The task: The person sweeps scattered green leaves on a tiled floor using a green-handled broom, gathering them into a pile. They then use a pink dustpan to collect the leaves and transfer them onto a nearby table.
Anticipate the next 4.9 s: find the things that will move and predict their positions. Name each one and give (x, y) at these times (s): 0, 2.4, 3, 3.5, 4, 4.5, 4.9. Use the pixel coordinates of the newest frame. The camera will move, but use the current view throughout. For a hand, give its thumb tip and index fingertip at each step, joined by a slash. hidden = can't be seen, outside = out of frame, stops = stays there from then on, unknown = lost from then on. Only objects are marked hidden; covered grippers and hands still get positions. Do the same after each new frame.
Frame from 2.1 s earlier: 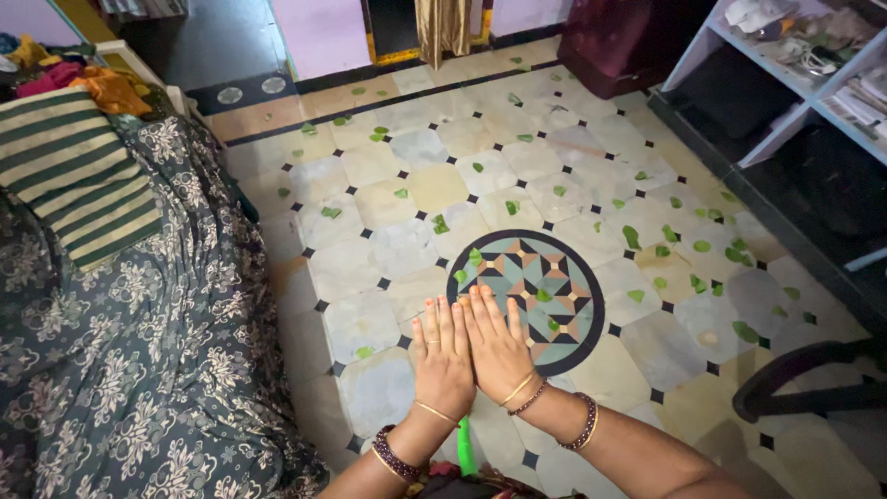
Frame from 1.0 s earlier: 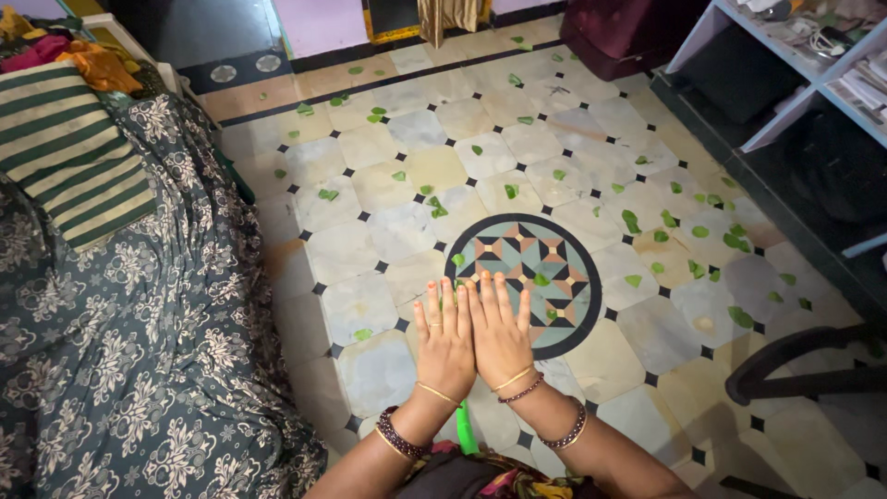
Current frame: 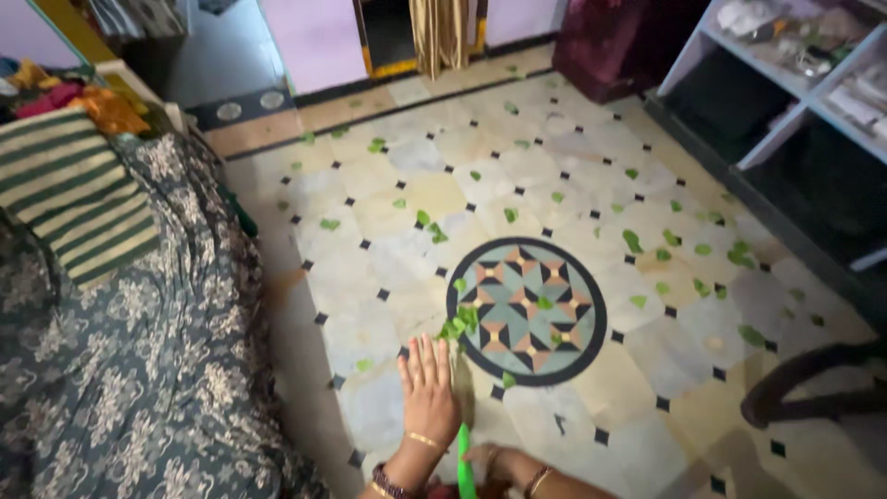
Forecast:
green-handled broom: (464, 441) hidden outside (659, 480) (471, 356) (356, 269) (275, 225)

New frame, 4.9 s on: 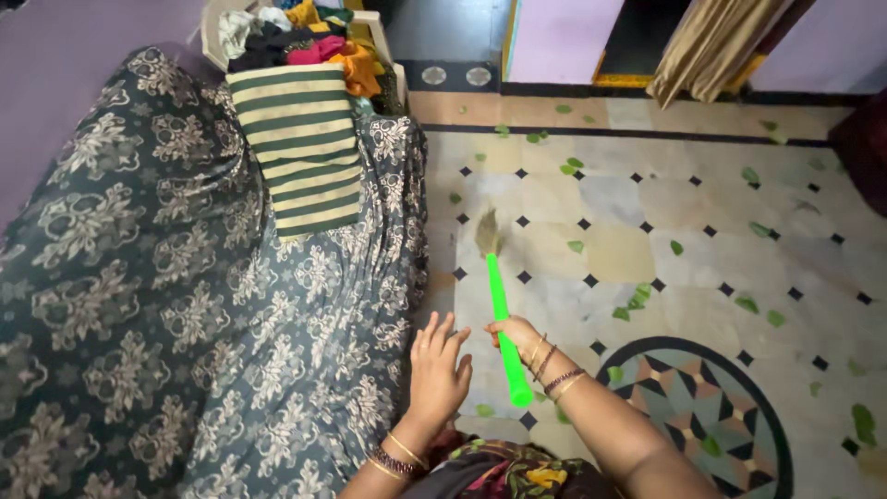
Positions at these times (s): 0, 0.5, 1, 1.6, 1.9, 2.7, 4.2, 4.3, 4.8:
green-handled broom: (499, 294) (470, 250) (543, 203) (454, 159) (488, 139) (443, 127) (551, 86) (570, 87) (568, 75)
left hand: (467, 356)/(465, 327) (448, 249)/(455, 232) (462, 181)/(467, 168) (452, 143)/(451, 133) (428, 136)/(425, 120) (432, 92)/(429, 67) (499, 42)/(501, 21) (504, 38)/(506, 18) (506, 30)/(509, 10)
right hand: (482, 324)/(489, 331) (469, 269)/(475, 275) (521, 216)/(527, 222) (461, 181)/(462, 184) (479, 154)/(481, 159) (445, 147)/(448, 151) (543, 98)/(541, 104) (561, 101)/(559, 105) (539, 95)/(538, 97)

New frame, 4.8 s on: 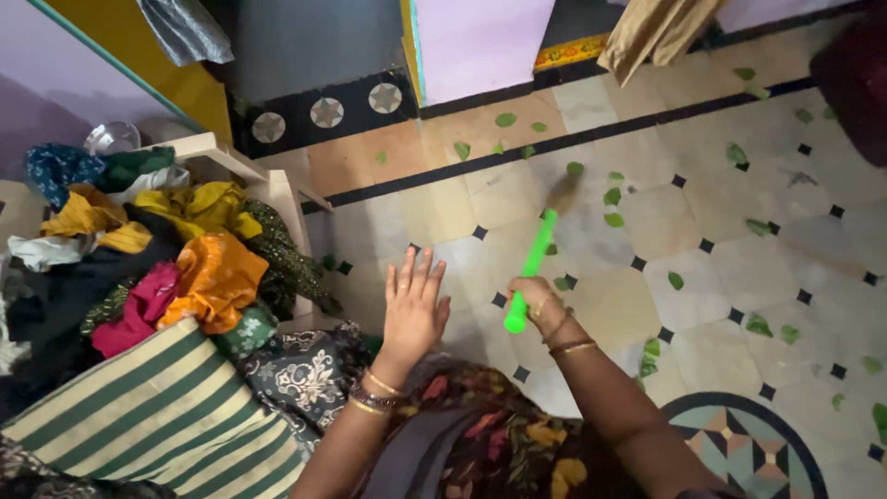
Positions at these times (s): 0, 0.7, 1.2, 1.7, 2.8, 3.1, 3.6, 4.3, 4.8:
green-handled broom: (542, 241) (401, 188) (466, 213) (345, 260) (503, 175) (473, 123) (584, 134) (564, 88) (560, 117)
left hand: (445, 301)/(439, 264) (367, 258)/(368, 218) (402, 261)/(415, 228) (408, 258)/(416, 224) (400, 182)/(406, 148) (431, 150)/(442, 120) (506, 70)/(524, 51) outside outside
right hand: (507, 280)/(506, 286) (409, 225)/(413, 232) (471, 272)/(479, 260) (396, 280)/(387, 257) (469, 218)/(471, 225) (467, 167)/(468, 175) (570, 155)/(563, 168) (528, 104)/(524, 115) (534, 136)/(525, 140)

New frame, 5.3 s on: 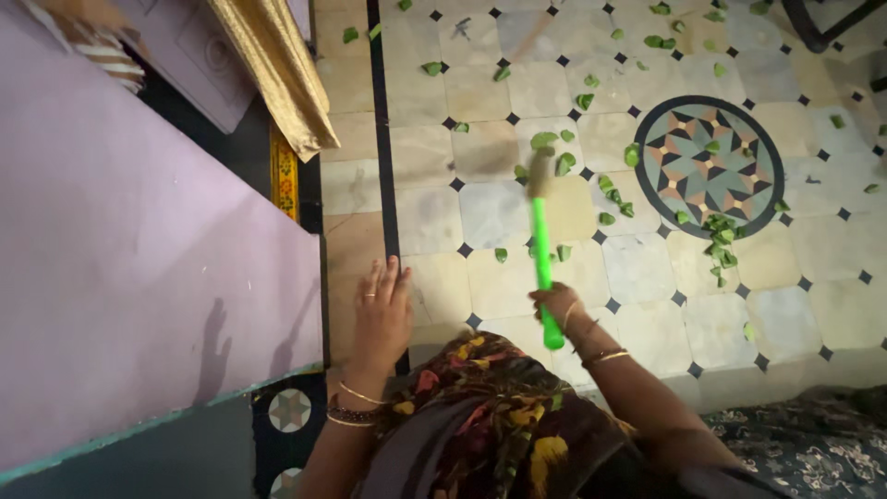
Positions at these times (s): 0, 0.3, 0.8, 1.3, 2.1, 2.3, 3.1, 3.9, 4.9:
green-handled broom: (541, 240) (417, 238) (479, 194) (562, 152) (470, 130) (521, 126) (337, 65) (523, 19) outside
left hand: (408, 299)/(408, 269) (416, 275)/(417, 247) (405, 212)/(406, 186) (420, 155)/(424, 130) (383, 53)/(389, 25) (376, 40)/(381, 12) (329, 22)/outside outside outside
right hand: (528, 289)/(531, 287) (457, 292)/(457, 285) (504, 234)/(504, 241) (526, 185)/(526, 194) (469, 166)/(472, 174) (501, 154)/(503, 164) (369, 118)/(380, 115) (487, 41)/(489, 51) outside

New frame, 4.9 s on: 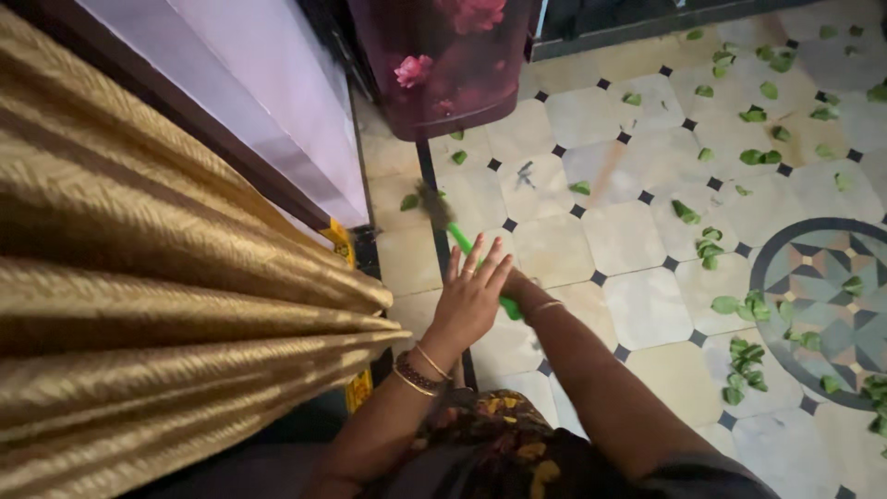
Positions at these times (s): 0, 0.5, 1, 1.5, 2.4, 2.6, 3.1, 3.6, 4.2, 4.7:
green-handled broom: (459, 238) (585, 245) (440, 225) (474, 225) (464, 160) (452, 149) (519, 173) (474, 145) (616, 196) (572, 202)
left hand: (491, 287)/(506, 256) (464, 217)/(477, 184) (400, 185)/(399, 148) (377, 176)/(377, 142) (372, 163)/(385, 130) (375, 156)/(387, 121) (388, 121)/(402, 86) (413, 115)/(429, 81) (490, 102)/(510, 71) (604, 110)/(632, 81)
right hand: (472, 291)/(463, 277) (563, 277)/(568, 286) (455, 282)/(468, 267) (474, 265)/(479, 272) (456, 193)/(461, 197) (447, 180)/(452, 186) (499, 201)/(502, 208) (471, 180)/(477, 184) (587, 224)/(588, 237) (572, 270)/(588, 261)

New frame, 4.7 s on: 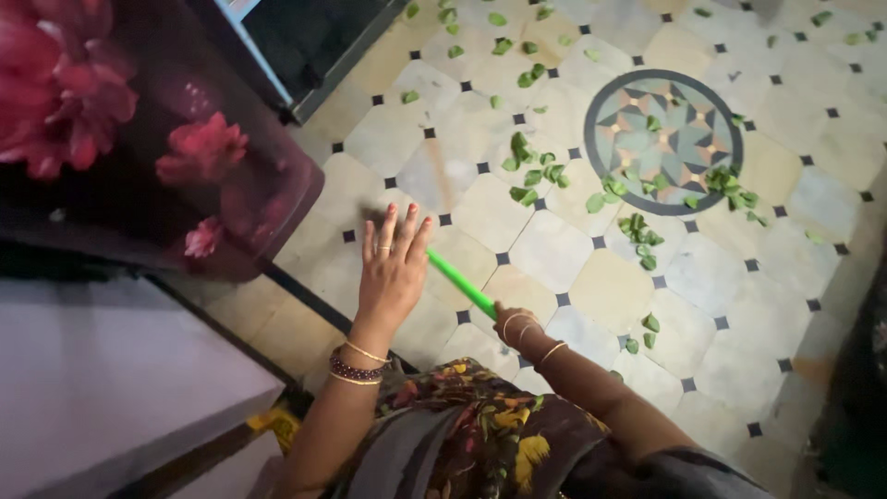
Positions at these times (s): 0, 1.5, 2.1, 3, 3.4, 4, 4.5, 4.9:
green-handled broom: (446, 269) (617, 354) (652, 421) (600, 387) (627, 324) outside (687, 429) outside
left hand: (425, 254)/(428, 220) (581, 292)/(617, 274) (678, 330)/(723, 321) (703, 281)/(751, 280) (700, 280)/(748, 282) (746, 347)/(799, 359) (815, 459)/(878, 489) (845, 496)/outside
right hand: (494, 327)/(498, 304) (589, 425)/(600, 436) outside (545, 412)/(542, 427) (566, 388)/(569, 403) outside (636, 474)/(635, 482) outside

